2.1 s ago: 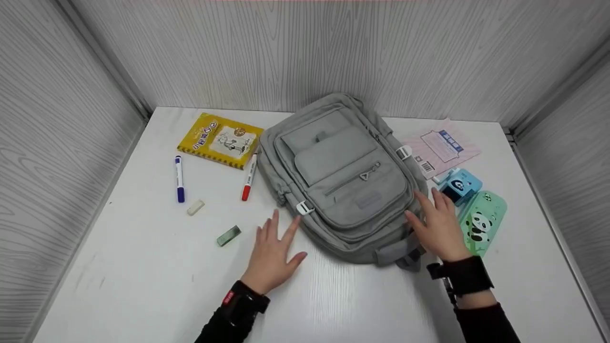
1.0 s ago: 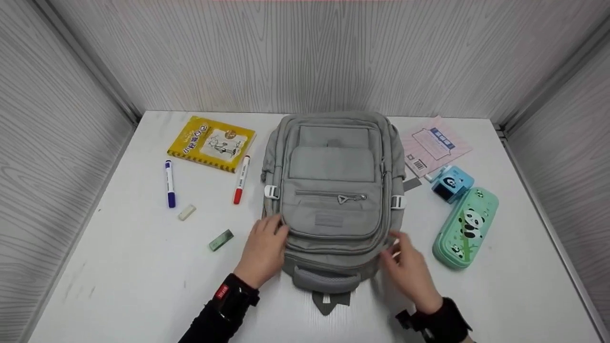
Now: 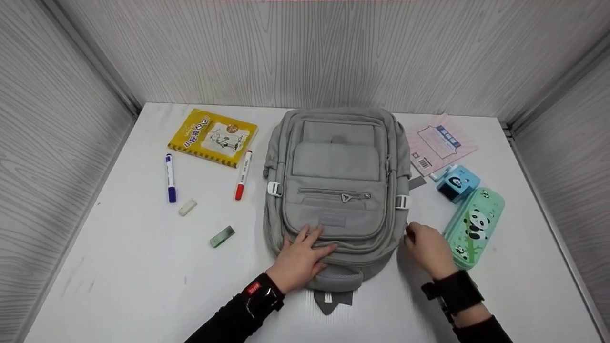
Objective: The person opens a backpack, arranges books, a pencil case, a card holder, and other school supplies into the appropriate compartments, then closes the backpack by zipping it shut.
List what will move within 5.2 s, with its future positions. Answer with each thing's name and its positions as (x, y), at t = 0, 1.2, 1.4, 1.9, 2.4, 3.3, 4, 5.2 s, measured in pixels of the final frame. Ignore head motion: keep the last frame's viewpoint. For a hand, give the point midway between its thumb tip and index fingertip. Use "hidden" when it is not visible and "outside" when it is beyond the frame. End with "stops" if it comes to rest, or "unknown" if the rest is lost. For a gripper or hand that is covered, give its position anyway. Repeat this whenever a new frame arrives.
left hand: (328, 251) (341, 269) (336, 272) (338, 281) (288, 266) (261, 236) (257, 175) (224, 174)
right hand: (404, 233) (341, 276) (352, 263) (352, 265) (363, 260) (332, 266) (339, 273) (356, 267)

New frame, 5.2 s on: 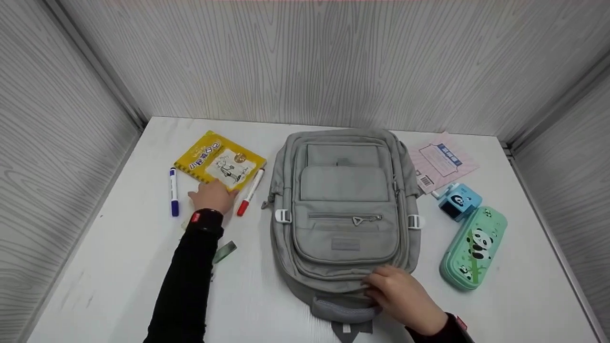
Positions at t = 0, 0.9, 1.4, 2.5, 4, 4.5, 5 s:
left hand: (228, 189) (225, 190) (220, 185) (192, 177) unknown
right hand: (359, 285) (361, 284) (361, 284) (388, 230) (401, 207) (387, 229) unknown

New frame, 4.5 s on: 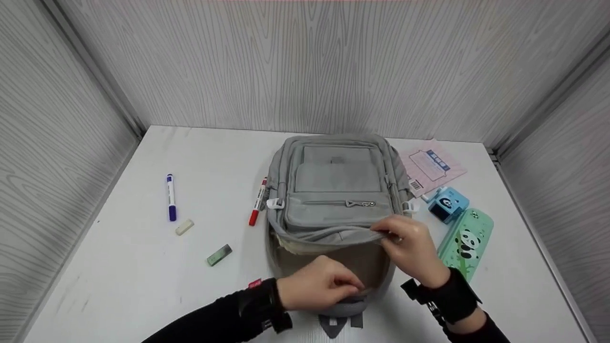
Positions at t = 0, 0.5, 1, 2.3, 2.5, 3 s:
pink booklet: (429, 167) (429, 167) (431, 164) (434, 169) (433, 170) (439, 159)

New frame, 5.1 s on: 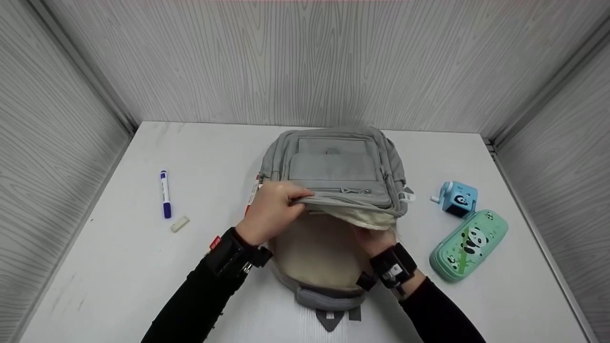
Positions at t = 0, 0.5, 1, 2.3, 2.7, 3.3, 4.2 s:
left hand: (304, 193) (301, 208) (309, 274) (258, 201) (259, 244) (329, 295) (307, 277)

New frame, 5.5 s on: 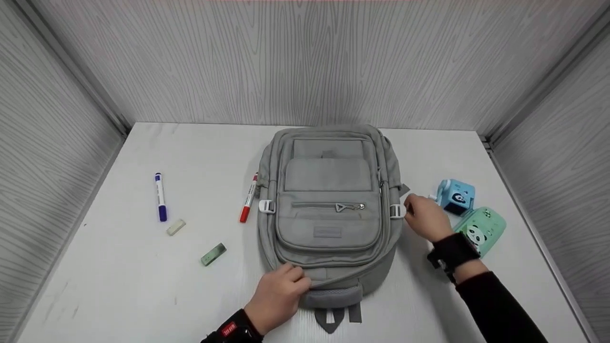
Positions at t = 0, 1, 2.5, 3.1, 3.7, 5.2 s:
right hand: (404, 205) (392, 165) (378, 171) (381, 183) (383, 181) (385, 187)

